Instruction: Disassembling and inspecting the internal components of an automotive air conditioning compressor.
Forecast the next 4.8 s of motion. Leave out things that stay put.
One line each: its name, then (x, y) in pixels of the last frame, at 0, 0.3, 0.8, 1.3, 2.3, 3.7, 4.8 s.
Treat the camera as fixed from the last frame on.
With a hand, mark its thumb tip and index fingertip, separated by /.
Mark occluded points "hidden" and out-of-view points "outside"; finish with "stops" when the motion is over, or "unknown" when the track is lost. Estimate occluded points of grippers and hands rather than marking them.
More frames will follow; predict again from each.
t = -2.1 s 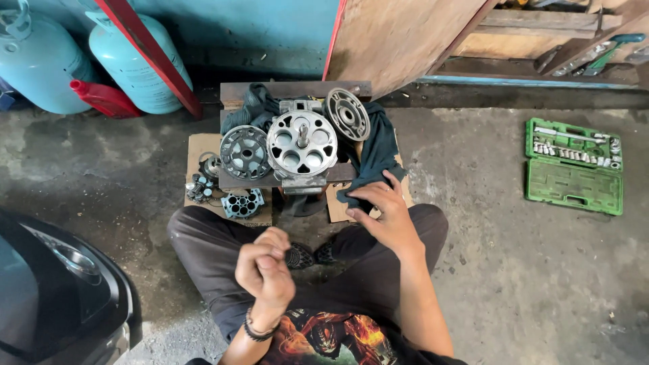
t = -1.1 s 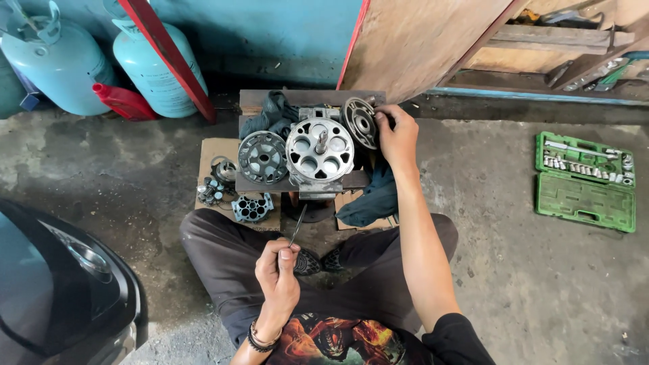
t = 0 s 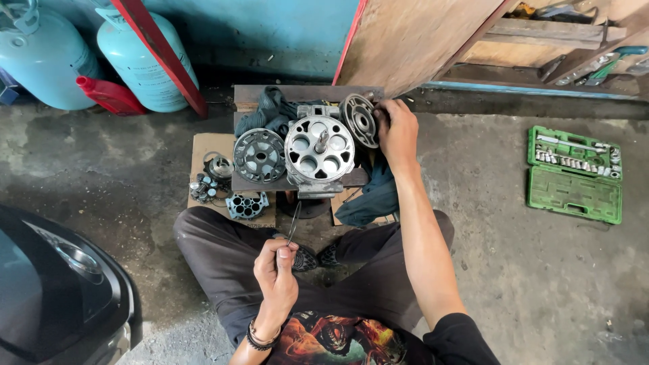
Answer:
thin black O-ring: (295, 221) (295, 221) (281, 223) (259, 223) (253, 222) (271, 226) (320, 165)
left hand: (287, 247)/(296, 250) (288, 246)/(297, 249) (275, 247)/(284, 248) (259, 249)/(270, 249) (256, 245)/(267, 247) (276, 246)/(297, 248) (283, 153)/(296, 163)
right hand: (378, 114)/(376, 107) (387, 107)/(389, 102) (346, 136)/(345, 127) (283, 151)/(284, 149) (290, 146)/(291, 150) (297, 222)/(296, 181) (344, 162)/(343, 145)

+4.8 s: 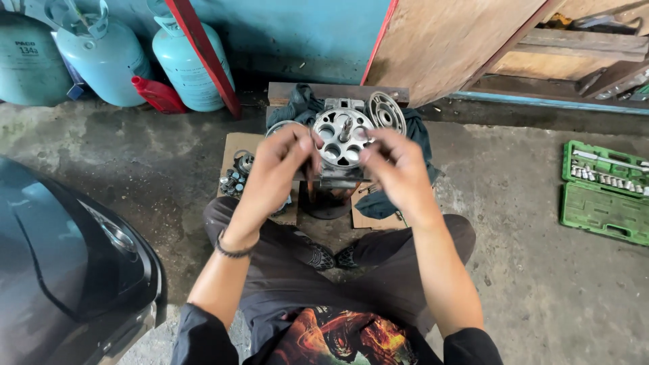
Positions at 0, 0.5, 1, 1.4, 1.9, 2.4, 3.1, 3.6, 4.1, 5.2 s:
dark teal rag: (379, 203) (379, 203) (379, 203) (379, 203) (379, 203) (379, 203) (392, 170) (398, 152) (392, 153) (382, 142)
left hand: (307, 137)/(318, 147) (309, 125)/(316, 120) (308, 124)/(314, 120) (313, 142)/(317, 121) (318, 154)/(314, 122) (299, 156)/(302, 135) (322, 208)/(323, 198) (350, 195)/(296, 145) (340, 181)/(310, 142) (343, 185)/(310, 144)
right hand: (363, 152)/(362, 136) (373, 132)/(379, 123) (377, 133)/(377, 127) (371, 147)/(373, 129) (366, 156)/(373, 132) (387, 166)/(386, 162) (396, 181)/(397, 180) (359, 160)/(364, 151) (362, 173)/(355, 162) (336, 171)/(329, 171)

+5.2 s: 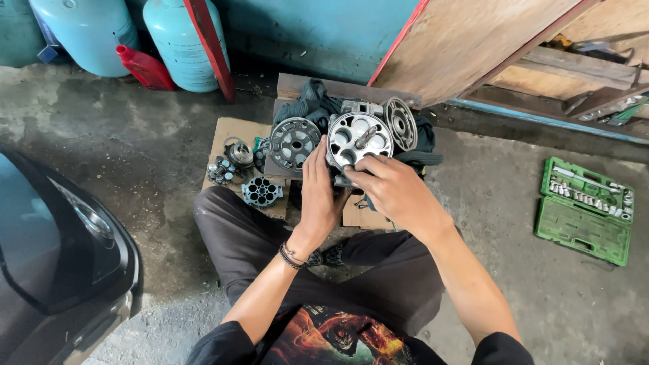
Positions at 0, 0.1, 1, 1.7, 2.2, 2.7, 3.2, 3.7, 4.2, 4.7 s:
dark teal rag: (418, 154) (418, 153) (417, 159) (406, 172) (399, 163) (396, 161) (402, 167) (400, 170) (399, 174) (404, 148)
right hand: (356, 176)/(348, 175) (350, 173)/(344, 171) (394, 183)/(375, 179) (406, 124)/(395, 113) (348, 122)/(341, 120) (340, 124)/(339, 125) (354, 122)/(352, 124) (387, 125)/(379, 125) (399, 147)/(395, 146) (394, 104)/(390, 99)

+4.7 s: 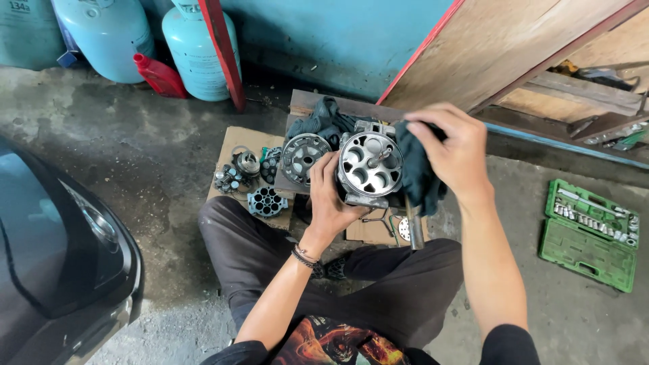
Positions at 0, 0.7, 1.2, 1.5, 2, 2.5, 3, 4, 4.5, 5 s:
dark teal rag: (420, 167) (409, 172) (417, 172) (418, 170) (420, 182) (426, 190) (423, 186) (432, 183) (422, 183) (425, 182)
left hand: (375, 203)/(342, 153) (370, 204)/(342, 156) (372, 205)/(343, 154) (372, 205)/(343, 154) (372, 205)/(344, 154) (366, 210)/(313, 170) (406, 240)/(398, 206) (378, 234)/(345, 202) (380, 205)/(330, 149) (378, 204)/(335, 150)
right hand: (410, 124)/(406, 119) (342, 153)/(343, 148) (369, 136)/(368, 132) (377, 133)/(375, 127) (399, 151)/(402, 143) (439, 170)/(440, 159) (417, 218)/(415, 213) (398, 209)/(397, 210) (405, 212)/(405, 218) (403, 211)/(394, 215)

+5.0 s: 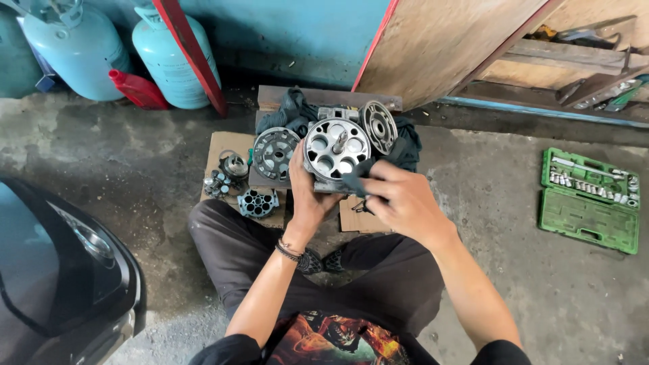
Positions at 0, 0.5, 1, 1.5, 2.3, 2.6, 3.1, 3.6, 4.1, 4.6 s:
dark teal rag: (390, 162) (384, 164) (393, 154) (392, 152) (381, 179) (393, 174) (400, 175) (399, 174) (398, 174) (384, 171)
right hand: (372, 193)/(364, 198) (369, 181)/(376, 186) (356, 180)/(349, 177) (352, 178)/(345, 170) (382, 166)/(382, 170) (372, 134)/(356, 145) (369, 134)/(354, 145) (368, 133)/(359, 146) (377, 136)/(355, 146) (384, 159)/(374, 165)

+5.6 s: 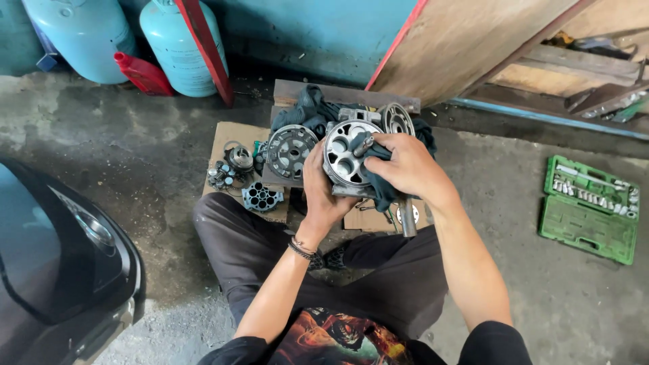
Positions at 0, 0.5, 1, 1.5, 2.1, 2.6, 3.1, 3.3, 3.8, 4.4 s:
dark teal rag: (383, 180) (382, 183) (411, 180) (416, 181) (421, 183) (421, 183) (421, 183) (421, 183) (426, 179) (437, 178)
dark perforated round gasket: (292, 152) (292, 152) (292, 152) (292, 152) (292, 152) (296, 149) (295, 153) (296, 156) (265, 157) (398, 196)
left hand: (370, 188)/(328, 142) (366, 186)/(327, 141) (367, 191)/(325, 141) (315, 206)/(311, 204) (285, 192)/(274, 182) (279, 163)/(270, 155) (276, 162)/(270, 163) (280, 166)/(275, 164) (240, 173)/(242, 177) (377, 202)/(375, 198)
right hand: (367, 163)/(368, 156) (379, 203)/(378, 195) (417, 173)/(422, 171) (431, 170)/(437, 171) (442, 181)/(465, 159) (449, 217)/(474, 202) (431, 220)/(455, 204) (428, 217)/(453, 201) (445, 196)/(448, 193) (447, 243)/(437, 182)

